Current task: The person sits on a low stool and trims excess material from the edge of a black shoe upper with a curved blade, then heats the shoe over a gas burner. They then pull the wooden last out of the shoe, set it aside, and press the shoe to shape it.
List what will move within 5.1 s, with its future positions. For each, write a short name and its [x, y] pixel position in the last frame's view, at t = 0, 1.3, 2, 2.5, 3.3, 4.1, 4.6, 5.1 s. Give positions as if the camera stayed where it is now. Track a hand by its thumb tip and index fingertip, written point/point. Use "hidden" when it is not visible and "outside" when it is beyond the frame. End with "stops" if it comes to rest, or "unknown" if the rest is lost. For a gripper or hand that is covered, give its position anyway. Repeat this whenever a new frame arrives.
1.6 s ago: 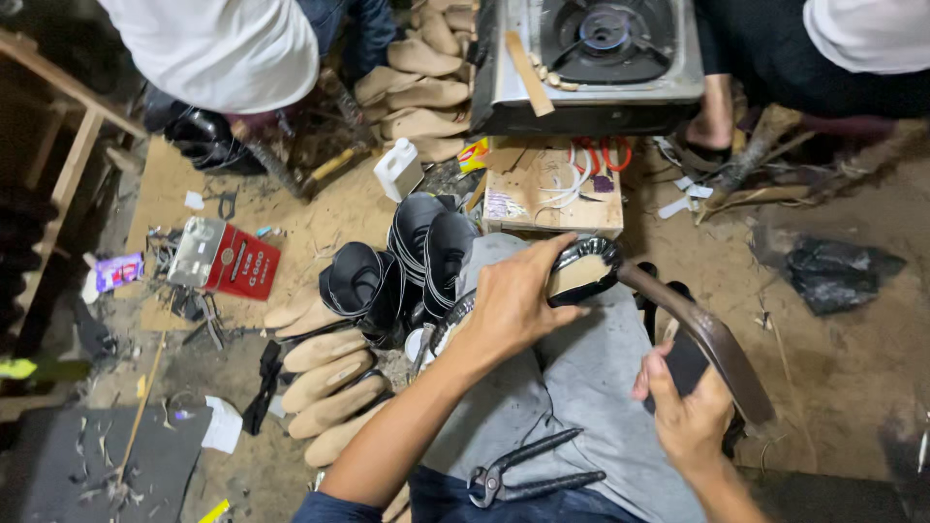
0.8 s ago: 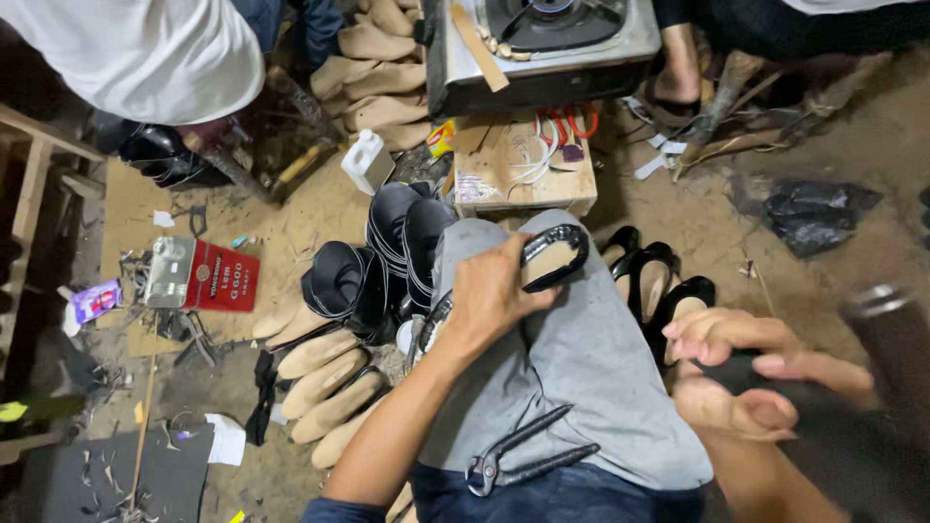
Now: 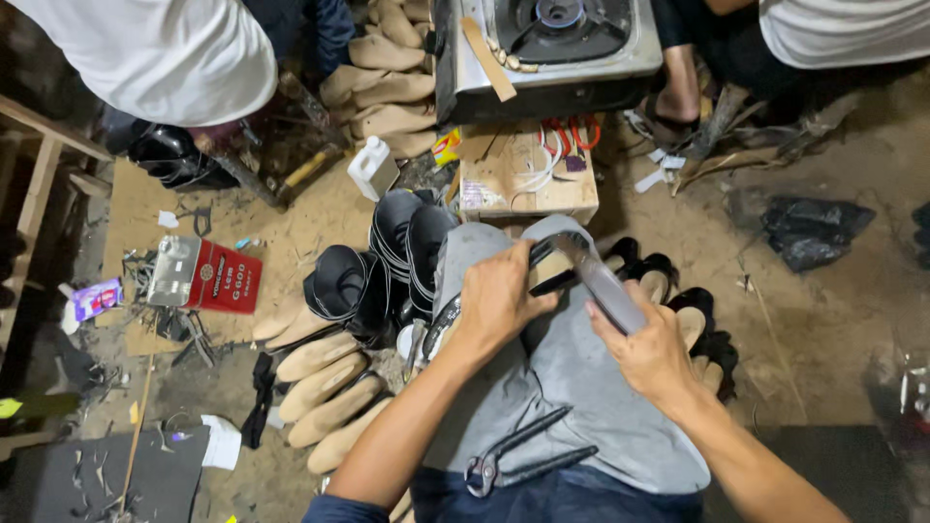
black shoe on wooden last: [535, 270] [545, 271] [545, 271] [545, 270] [534, 237] [517, 302] [521, 282] [466, 237]
curved metal hammer with black handle: [602, 288] [684, 282] [657, 327] [639, 305] [640, 477] stops
black metal pincers: [519, 456] [519, 456] [519, 456] [519, 456] [519, 456] [519, 456] [519, 456] [499, 452]
left hand: [555, 299]/[532, 249] [562, 297]/[537, 248] [567, 300]/[541, 248] [562, 301]/[537, 252] [550, 279]/[520, 178] [542, 387]/[445, 267] [426, 274]/[462, 241] [456, 213]/[449, 200]
right hand: [597, 318]/[620, 311] [629, 301]/[635, 291] [619, 331]/[625, 319] [604, 328]/[615, 319] [592, 310]/[623, 256] [530, 348]/[561, 290] [600, 345]/[589, 307] [513, 440]/[513, 406]

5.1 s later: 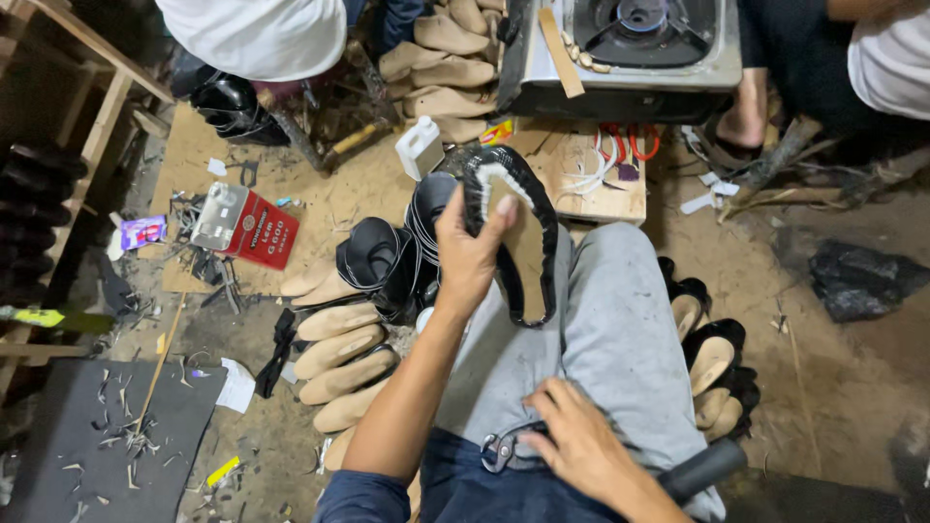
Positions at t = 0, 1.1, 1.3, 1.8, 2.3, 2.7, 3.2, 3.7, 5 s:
black shoe on wooden last: [514, 230] [515, 240] [501, 235] [475, 232] [473, 247] [514, 291] [515, 306] [514, 308] [581, 325]
black metal pincers: [511, 447] [538, 346] [524, 343] [620, 175] [594, 170] [599, 182] stops
left hand: [509, 203]/[503, 190] [531, 246]/[516, 211] [519, 244]/[505, 207] [488, 231]/[472, 215] [484, 246]/[472, 234] [460, 252]/[490, 208] [422, 215]/[509, 210] [437, 217]/[513, 219] [580, 277]/[580, 265]
right hand: [524, 439]/[530, 406] [548, 335]/[524, 340] [538, 309]/[522, 332] [612, 187]/[626, 186] [590, 179]/[593, 164] [580, 342]/[533, 312] [545, 397]/[573, 339] [538, 394]/[563, 334] [593, 373]/[563, 395]

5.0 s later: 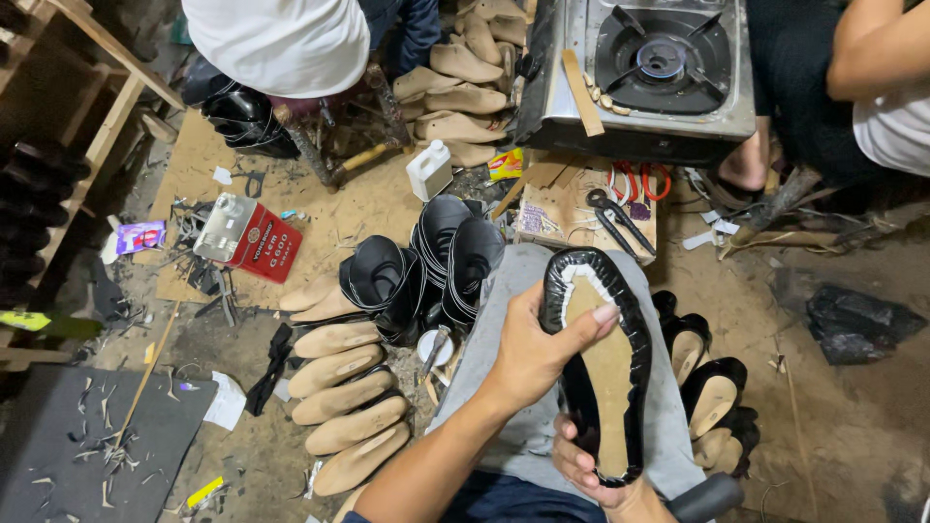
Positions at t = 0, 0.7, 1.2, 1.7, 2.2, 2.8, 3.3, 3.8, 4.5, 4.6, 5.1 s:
black shoe on wooden last: [599, 360] [581, 368] [549, 351] [558, 360] [553, 342] [552, 338] [570, 347] [600, 363] [556, 289] [540, 270] [510, 246]
left hand: [605, 314]/[604, 302] [538, 273]/[586, 275] [507, 252]/[526, 232] [481, 251]/[559, 245] [496, 231]/[572, 251] [506, 244]/[583, 263] [506, 273]/[557, 257] [615, 332]/[610, 317] [555, 289]/[553, 254] [550, 267]/[547, 223] [498, 214]/[513, 195]
right hand: [605, 408]/[574, 429] [638, 412]/[563, 400] [564, 432]/[596, 383] [559, 439]/[606, 392] [553, 425]/[595, 378] [552, 421]/[593, 376] [630, 402]/[573, 371] [611, 409]/[563, 419] [603, 402]/[591, 390] [629, 417]/[627, 406] [658, 406]/[665, 405]

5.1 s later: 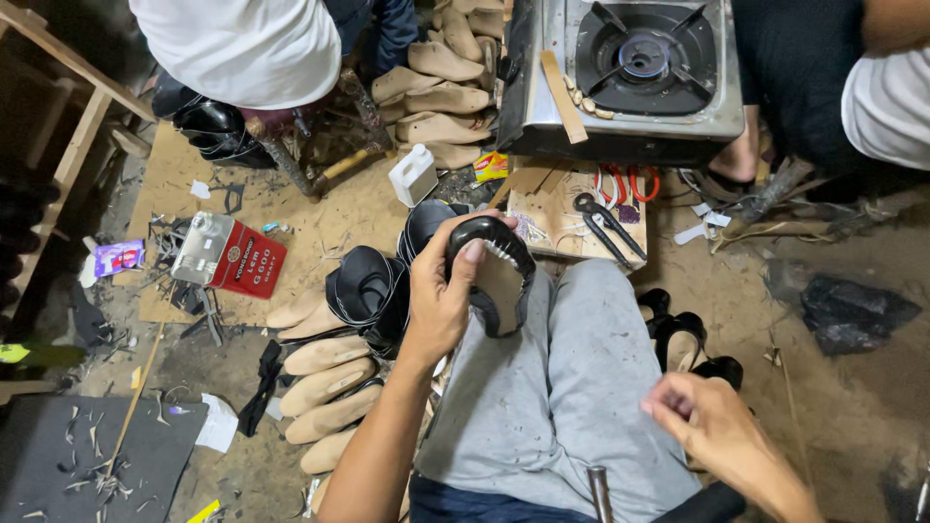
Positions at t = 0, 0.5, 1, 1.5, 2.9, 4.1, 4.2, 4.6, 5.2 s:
black shoe on wooden last: [493, 273] [514, 273] [568, 293] [557, 280] [555, 288] [559, 271] [580, 271] [547, 341] [554, 352]
curved metal hammer with black handle: [690, 510] [657, 507] [828, 417] [659, 504] [690, 405] [769, 369] [793, 393] outside [701, 357]
left hand: [478, 242]/[493, 218] [516, 252]/[522, 221] [584, 299]/[583, 256] [569, 290]/[573, 247] [569, 287]/[565, 253] [574, 295]/[536, 233] [575, 299]/[555, 239] [584, 339]/[567, 304] [604, 358]/[575, 302]
right hand: [655, 417]/[662, 416] [672, 514]/[665, 500] [723, 374]/[729, 355] [637, 380]/[657, 334] [644, 339]/[649, 288] [681, 362]/[691, 349] [705, 382]/[720, 374] outside/[889, 448] [650, 362]/[657, 368]

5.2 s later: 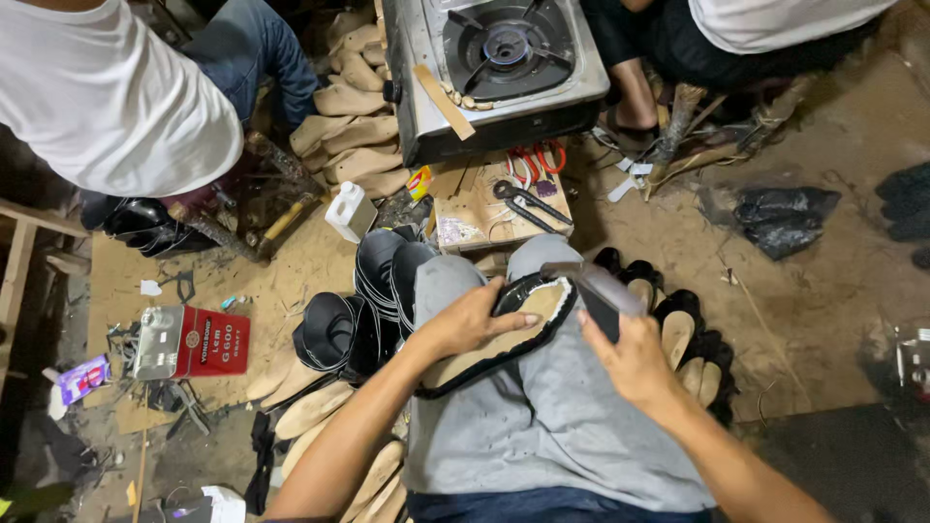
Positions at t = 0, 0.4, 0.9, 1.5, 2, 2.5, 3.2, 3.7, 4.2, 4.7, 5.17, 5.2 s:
black shoe on wooden last: [501, 333] [508, 330] [503, 328] [499, 305] [490, 307] [484, 294] [540, 326] [519, 333] [515, 339] stops
curved metal hammer with black handle: [600, 296] [605, 300] [566, 328] [670, 274] [591, 306] [617, 443] [643, 439] stops
left hand: [543, 324]/[512, 281] [542, 325]/[510, 291] [540, 323]/[513, 279] [537, 312]/[529, 269] [529, 313]/[522, 266] [506, 290]/[488, 247] [461, 239]/[493, 202] [433, 243]/[477, 224] [418, 236]/[511, 242] [436, 251]/[522, 254] [453, 268]/[531, 269] [454, 268]/[532, 269]
right hand: [578, 315]/[589, 318] [575, 327]/[583, 308] [551, 341]/[566, 318] [638, 298]/[645, 292] [584, 324]/[596, 304] [627, 436]/[623, 408] [564, 404]/[586, 333] [541, 405]/[559, 340] [541, 410]/[563, 345] [533, 418]/[562, 352] stops

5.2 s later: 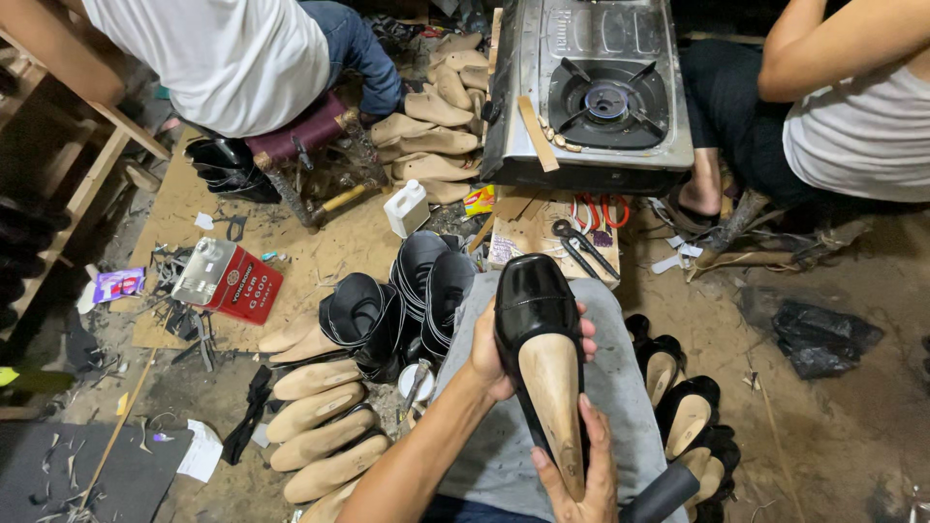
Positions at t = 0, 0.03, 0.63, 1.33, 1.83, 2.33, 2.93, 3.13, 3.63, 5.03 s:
black shoe on wooden last: [545, 370] [544, 370] [537, 376] [597, 387] [606, 400] [561, 376] [557, 381] [564, 381] [556, 373] [566, 335]
left hand: [509, 283]/[583, 305] [510, 283]/[584, 305] [490, 251]/[565, 284] [598, 341]/[601, 319] [621, 366]/[620, 358] [527, 277]/[541, 232] [512, 283]/[563, 265] [496, 262]/[595, 288] [513, 261]/[593, 285] [498, 280]/[550, 274]
right hand: [539, 451]/[586, 398] [539, 450]/[585, 397] [536, 459]/[581, 404] [625, 434]/[557, 444] [624, 440]/[567, 456] [564, 464]/[603, 400] [554, 463]/[602, 425] [555, 464]/[608, 421] [547, 458]/[601, 412] [557, 430]/[593, 367]

